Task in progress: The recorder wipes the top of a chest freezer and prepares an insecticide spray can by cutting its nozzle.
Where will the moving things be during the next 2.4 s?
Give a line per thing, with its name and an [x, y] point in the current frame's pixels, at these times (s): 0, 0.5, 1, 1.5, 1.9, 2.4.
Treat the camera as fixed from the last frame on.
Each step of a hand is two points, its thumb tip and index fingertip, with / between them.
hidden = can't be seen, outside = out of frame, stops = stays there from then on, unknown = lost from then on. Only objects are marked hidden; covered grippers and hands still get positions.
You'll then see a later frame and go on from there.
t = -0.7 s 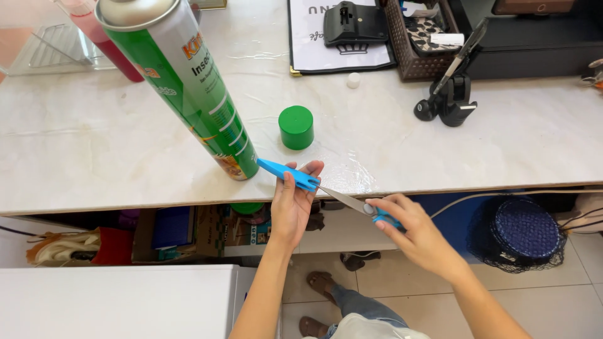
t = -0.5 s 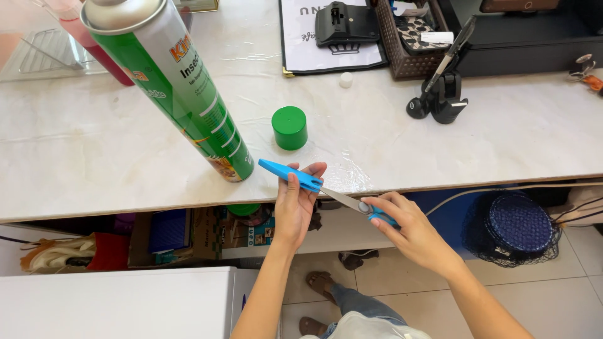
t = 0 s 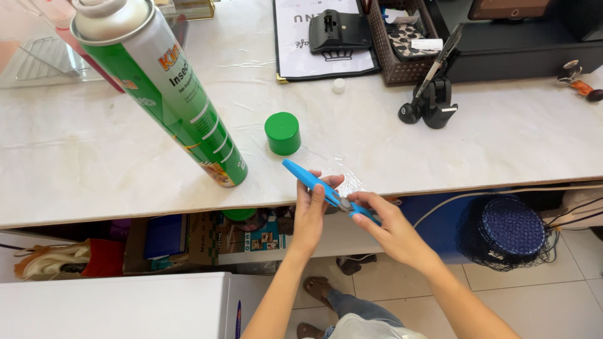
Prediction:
blue-handled scissors: [353, 209] [345, 205] [323, 218] [331, 216] [334, 216] [400, 73]
blue plastic scissor sheath: [311, 182] [305, 183] [292, 178] [299, 175] [303, 180] [396, 44]
left hand: [316, 186]/[319, 172] [314, 187]/[319, 173] [284, 181]/[301, 171] [276, 158]/[289, 146] [280, 167]/[303, 162] [355, 194]/[350, 171]
right hand: [354, 218]/[349, 198] [340, 213]/[341, 187] [335, 268]/[325, 210] [345, 269]/[334, 223] [352, 265]/[338, 222] [382, 106]/[390, 86]

